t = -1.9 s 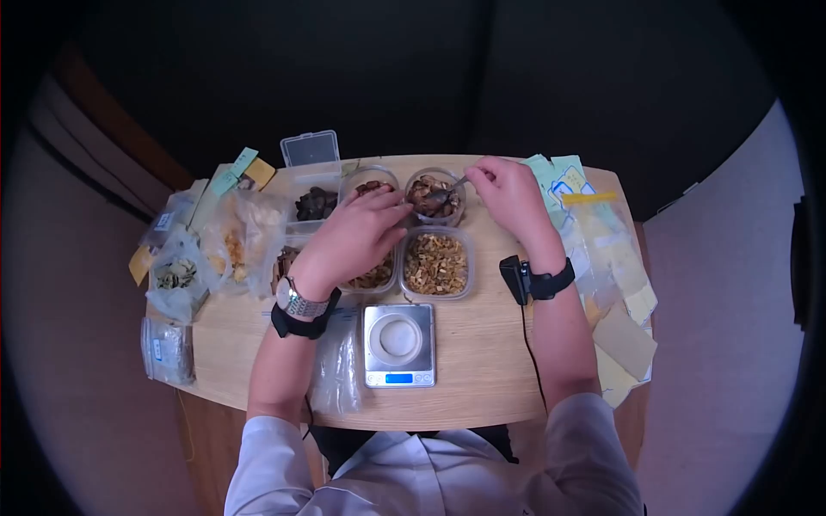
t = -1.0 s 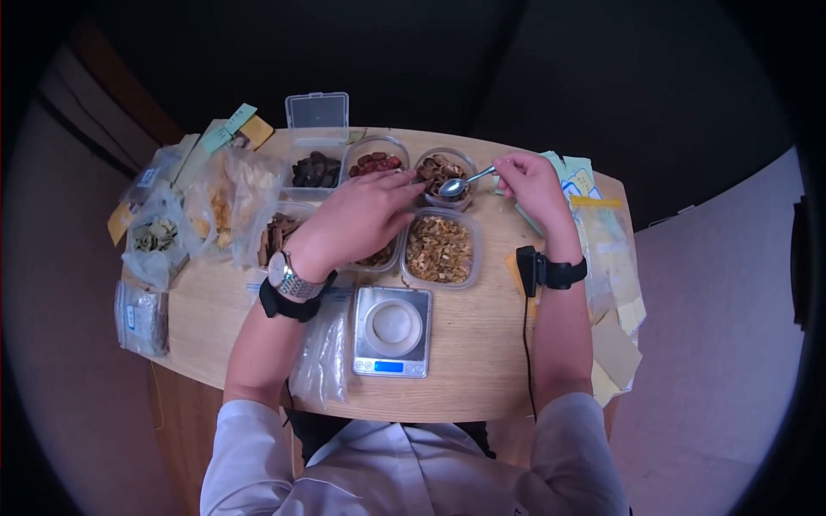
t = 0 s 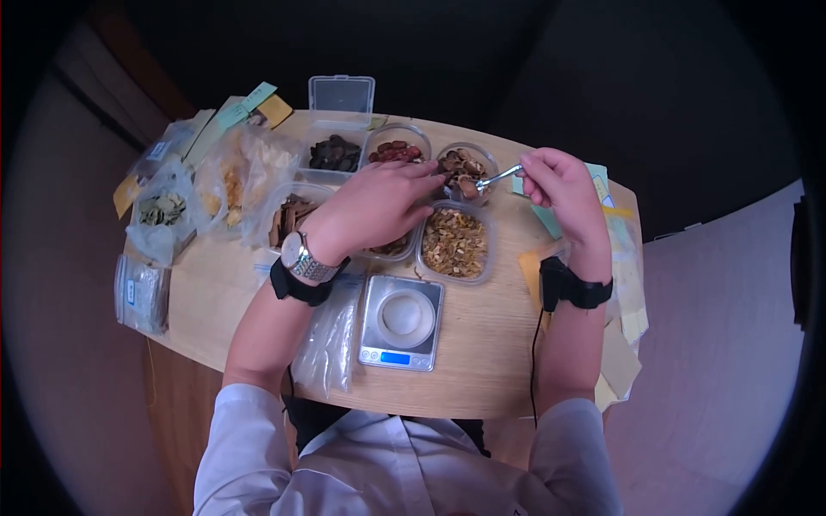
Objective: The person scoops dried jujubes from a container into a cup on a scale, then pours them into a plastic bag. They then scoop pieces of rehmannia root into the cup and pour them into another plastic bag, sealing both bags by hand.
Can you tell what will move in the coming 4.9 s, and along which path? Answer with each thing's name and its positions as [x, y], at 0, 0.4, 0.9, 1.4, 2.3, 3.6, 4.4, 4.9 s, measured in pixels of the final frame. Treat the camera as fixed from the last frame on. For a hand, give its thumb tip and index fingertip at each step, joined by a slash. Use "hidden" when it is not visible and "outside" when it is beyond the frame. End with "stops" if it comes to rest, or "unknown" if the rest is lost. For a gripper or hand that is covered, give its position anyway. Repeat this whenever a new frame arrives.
metal spoon: [492, 181] [436, 266] [493, 162] [475, 177] [437, 260] [475, 161] [442, 263] [498, 158]
light brown dried jujube piece: [467, 188] [419, 299] [412, 324] stops
dark brown dried jujube piece: hidden hidden hidden hidden [408, 294] [394, 325] stops
right hand: [523, 157]/[518, 171] [461, 234]/[470, 241] [526, 152]/[527, 155] [497, 160]/[495, 174] [468, 230]/[472, 236] [503, 152]/[495, 163] [469, 224]/[469, 229] [521, 149]/[522, 152]

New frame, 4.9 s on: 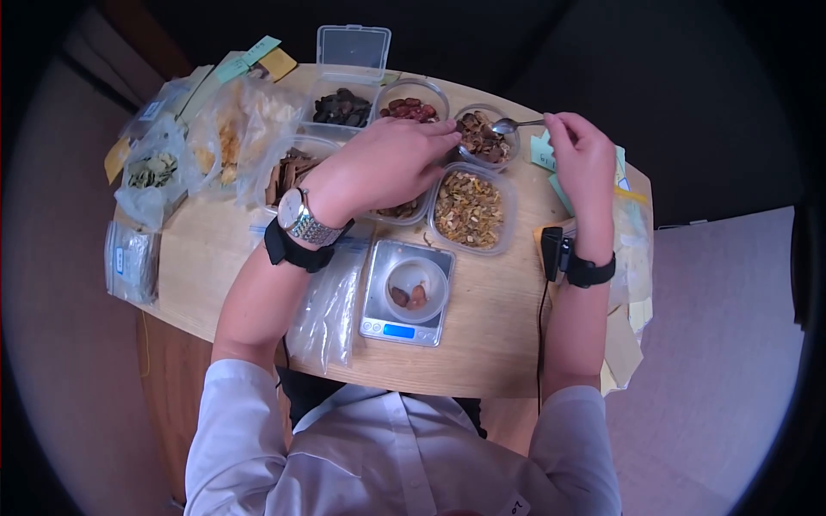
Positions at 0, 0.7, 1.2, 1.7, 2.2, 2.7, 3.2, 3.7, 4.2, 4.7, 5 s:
metal spoon: [520, 124] [507, 131] [496, 132] [489, 133] [491, 138] [492, 139] [494, 136] [510, 129] [452, 231] [527, 131] [511, 153]
pale cut dried jujube piece: hidden hidden hidden hidden [461, 141] [460, 139] [459, 135] [480, 128] [404, 281] stops
right hand: [546, 117]/[546, 121] [538, 122]/[533, 134] [528, 123]/[522, 138] [523, 124]/[517, 139] [518, 126]/[514, 138] [520, 128]/[514, 140] [521, 125]/[514, 137] [541, 120]/[533, 132] [492, 210]/[496, 210] [558, 126]/[559, 125] [541, 138]/[542, 140]

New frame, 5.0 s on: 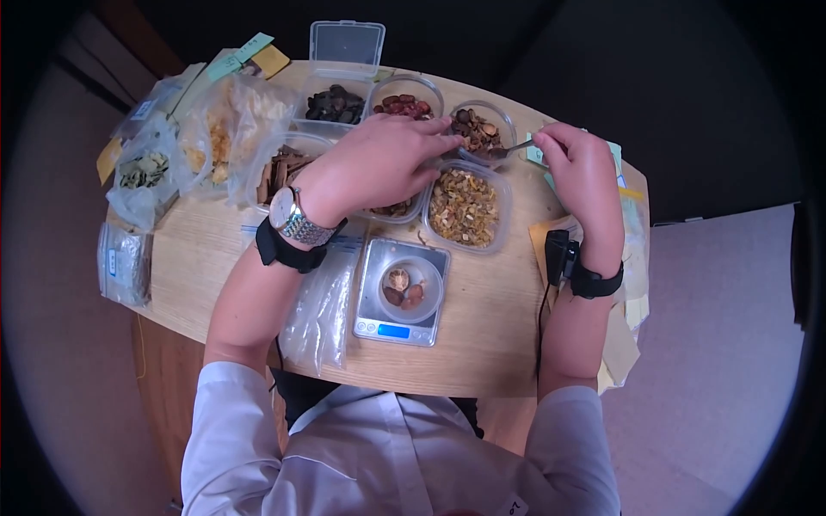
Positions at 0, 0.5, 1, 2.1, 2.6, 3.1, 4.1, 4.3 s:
metal spoon: [508, 150] [511, 143] [501, 144] [507, 135] [512, 131] [459, 227] [515, 131] [517, 129]
large dark round dried jujube: hidden hidden [470, 146] [479, 134] [483, 128] [431, 254] [394, 296] [394, 296]
right hand: [539, 135]/[539, 136] [540, 128]/[542, 129] [529, 130]/[524, 144] [534, 122]/[528, 136] [543, 116]/[536, 133] [493, 182]/[489, 193] [558, 120]/[555, 127] [556, 119]/[555, 127]

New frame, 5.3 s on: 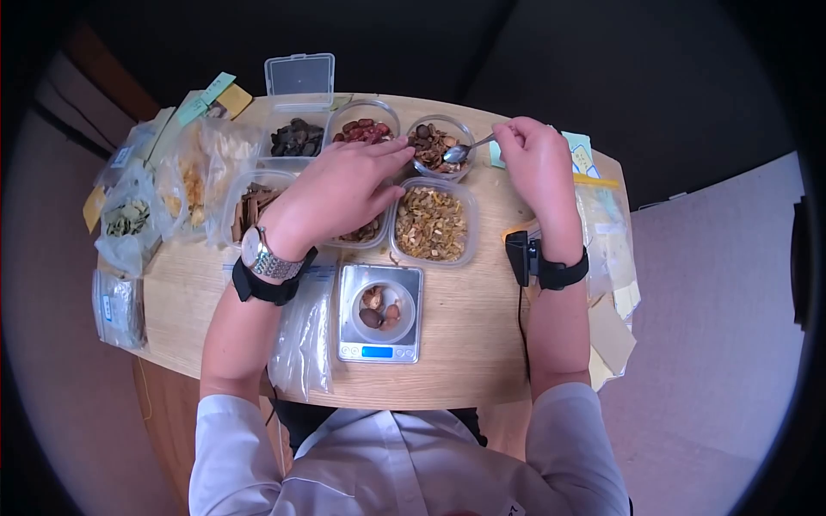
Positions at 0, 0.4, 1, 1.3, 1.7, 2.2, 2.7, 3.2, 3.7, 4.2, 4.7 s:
metal spoon: [471, 147] [466, 143] [461, 139] [455, 137] [445, 138] [458, 137] [402, 251] [454, 159] [456, 164] [466, 163] [466, 163]
left hand: [398, 187]/[411, 148] [397, 188]/[410, 148] [399, 188]/[410, 147] [399, 188]/[410, 148] [399, 189]/[412, 147] [396, 189]/[408, 148] [395, 186]/[404, 150] [397, 187]/[410, 148] [405, 189]/[416, 143] [266, 216]/[281, 193] [137, 268]/[140, 256]
right hand: [499, 127]/[504, 135] [494, 126]/[498, 140] [490, 125]/[485, 140] [487, 123]/[483, 139] [472, 126]/[467, 141] [495, 119]/[488, 132] [454, 202]/[456, 203] [488, 132]/[490, 142] [480, 143]/[487, 147] [517, 121]/[529, 109] [525, 130]/[521, 110]

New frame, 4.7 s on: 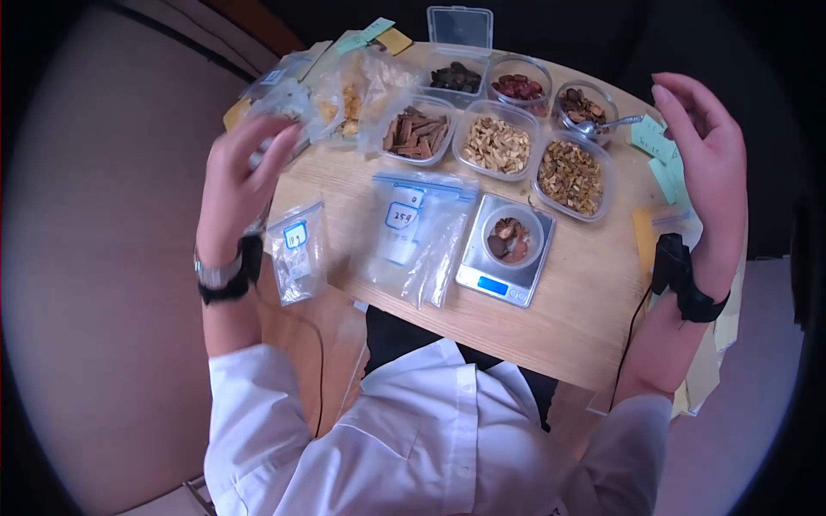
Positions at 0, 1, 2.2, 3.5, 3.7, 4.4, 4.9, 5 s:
small translucent plastic cup: [512, 237] [512, 237] [512, 237] [512, 237] [512, 237] [512, 235] [380, 362] [365, 373]
small labeled zip bag: [298, 252] [387, 425] [360, 407] [383, 401] [387, 398] [356, 388] [354, 383] [351, 389]
left hand: [291, 133]/[296, 128] [355, 406]/[375, 399] [376, 415]/[387, 414] [379, 385]/[393, 369] [381, 379]/[393, 369] [355, 348]/[356, 339] [358, 337]/[361, 325] [355, 337]/[360, 325]
right hand: [656, 90]/[654, 76] [436, 407]/[434, 391] [384, 401]/[391, 406] [410, 378]/[402, 363] [417, 380]/[403, 361] [497, 270]/[536, 211] [412, 377]/[373, 341] [401, 383]/[352, 356]

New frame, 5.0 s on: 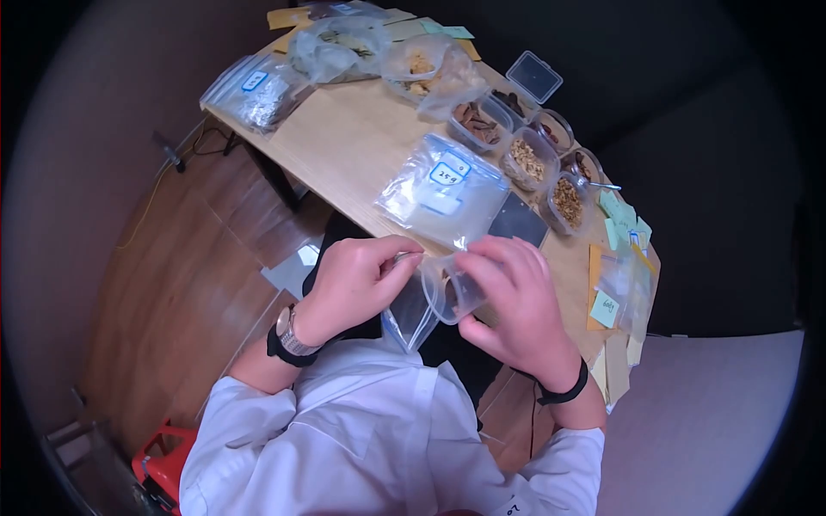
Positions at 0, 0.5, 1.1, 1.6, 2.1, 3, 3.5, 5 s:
small translucent plastic cup: [454, 286] [432, 290] [548, 228] stops
small labeled zip bag: [412, 312] [395, 314] [393, 296] [393, 295] [390, 262] [413, 274] [425, 277] [434, 293]
left hand: [413, 259]/[415, 250] [400, 255]/[403, 245] [391, 250]/[389, 244] [387, 249]/[388, 242] [343, 237]/[334, 206] [342, 257]/[331, 258] [364, 266]/[347, 260] [402, 282]/[385, 276]
right hand: [472, 308]/[464, 260] [456, 304]/[424, 277] [531, 242]/[566, 208] [464, 341]/[478, 278] [438, 300]/[439, 293] [484, 271]/[481, 264] [486, 275]/[486, 267] [468, 297]/[467, 290]

